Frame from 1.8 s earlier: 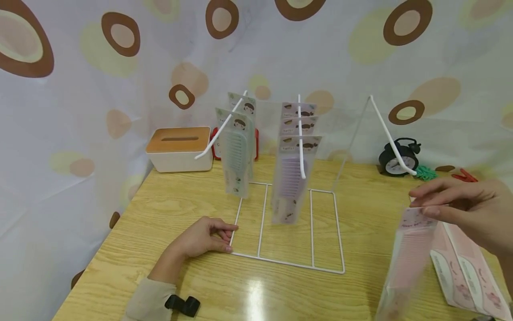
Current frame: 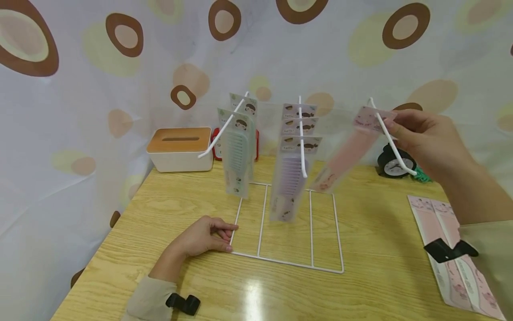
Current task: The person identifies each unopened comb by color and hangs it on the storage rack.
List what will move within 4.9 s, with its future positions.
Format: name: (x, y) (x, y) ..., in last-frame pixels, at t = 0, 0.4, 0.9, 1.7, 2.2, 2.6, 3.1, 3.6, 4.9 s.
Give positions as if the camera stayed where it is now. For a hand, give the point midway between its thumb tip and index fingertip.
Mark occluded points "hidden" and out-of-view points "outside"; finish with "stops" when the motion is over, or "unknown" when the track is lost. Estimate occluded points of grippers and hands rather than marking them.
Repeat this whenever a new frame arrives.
packaged pink comb: (433, 237) (433, 237) (433, 237) (433, 237) (436, 248) (433, 254) (431, 254) (425, 247) (377, 211)
right hand: (382, 127) (387, 127) (402, 155) (415, 193) (417, 203) (420, 198) (419, 191) (435, 181) (418, 163)

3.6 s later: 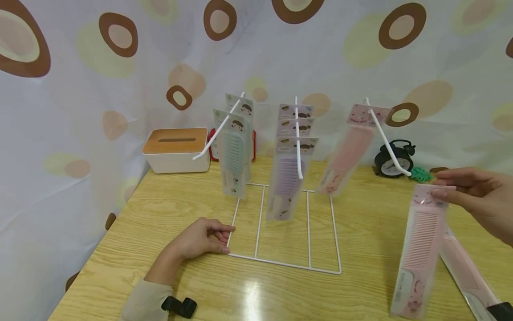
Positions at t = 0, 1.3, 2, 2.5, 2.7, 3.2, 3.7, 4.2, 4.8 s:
packaged pink comb: (421, 249) (373, 212) (359, 174) (354, 166) stops
packaged pink comb: (465, 271) (465, 271) (465, 271) (465, 271) (465, 271) (465, 271) (465, 271) (465, 270) (452, 269)
right hand: (432, 181) (414, 163) (395, 137) (393, 126) (395, 131) (419, 171) (430, 203) (431, 221) (433, 212)

